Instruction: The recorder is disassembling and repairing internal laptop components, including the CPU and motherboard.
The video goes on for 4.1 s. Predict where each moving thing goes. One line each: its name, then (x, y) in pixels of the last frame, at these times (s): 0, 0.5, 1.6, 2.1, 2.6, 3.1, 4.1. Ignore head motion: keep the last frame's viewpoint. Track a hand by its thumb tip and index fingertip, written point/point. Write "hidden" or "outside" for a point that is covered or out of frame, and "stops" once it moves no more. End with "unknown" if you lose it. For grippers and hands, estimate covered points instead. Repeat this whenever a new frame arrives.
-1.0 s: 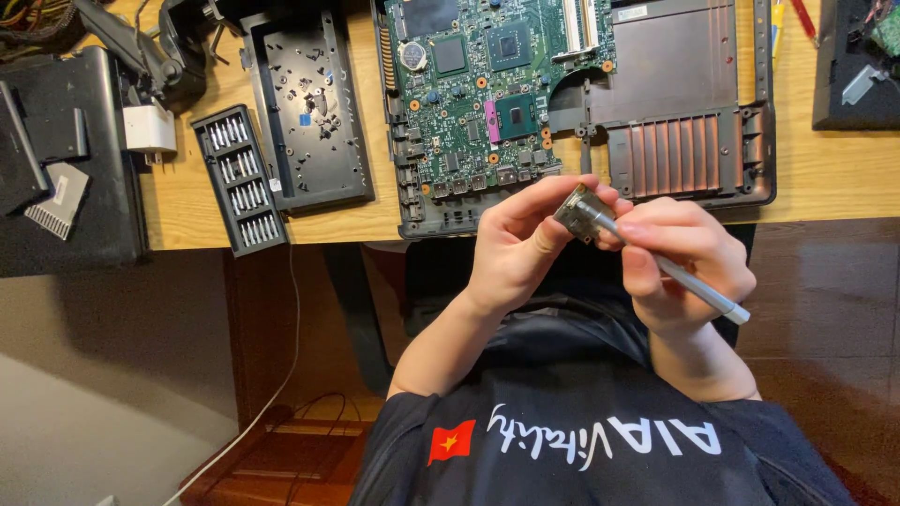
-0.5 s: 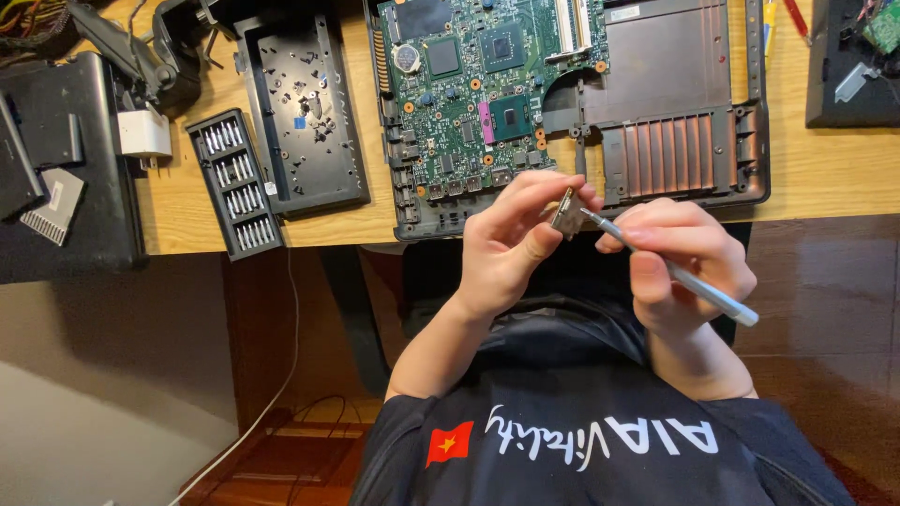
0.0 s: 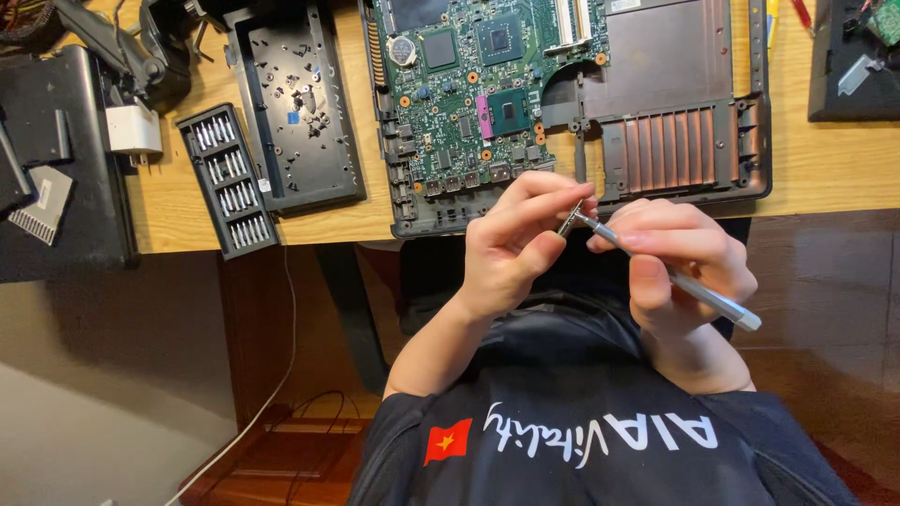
silver precision screwdriver: (669, 273) (661, 272) (660, 276) (669, 278) (668, 286) (668, 287) (652, 216)
left hand: (561, 239)/(582, 196) (559, 243)/(577, 200) (557, 246)/(572, 196) (557, 247)/(571, 196) (559, 250)/(574, 199) (557, 250)/(572, 201) (567, 220)/(566, 207)
right hand: (638, 259)/(638, 238) (626, 256)/(630, 239) (625, 258)/(628, 242) (628, 256)/(632, 244) (628, 264)/(628, 251) (631, 266)/(632, 253) (603, 214)/(600, 195)

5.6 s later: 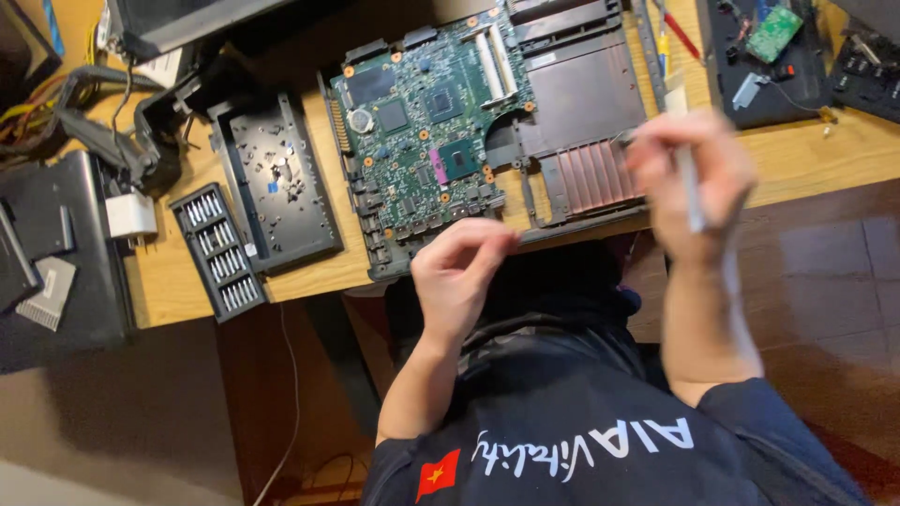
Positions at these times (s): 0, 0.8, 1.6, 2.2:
silver precision screwdriver: (685, 171) (789, 51) (748, 60) (748, 60)
small circuit board with metal bracket: (627, 141) (764, 41) (780, 81) (780, 81)
left hand: (501, 236)/(507, 236) (391, 218)/(403, 219) (467, 201)/(433, 130) (470, 196)/(439, 132)
right hand: (638, 144)/(643, 141) (805, 71)/(779, 47) (549, 158)/(543, 96) (543, 162)/(542, 97)

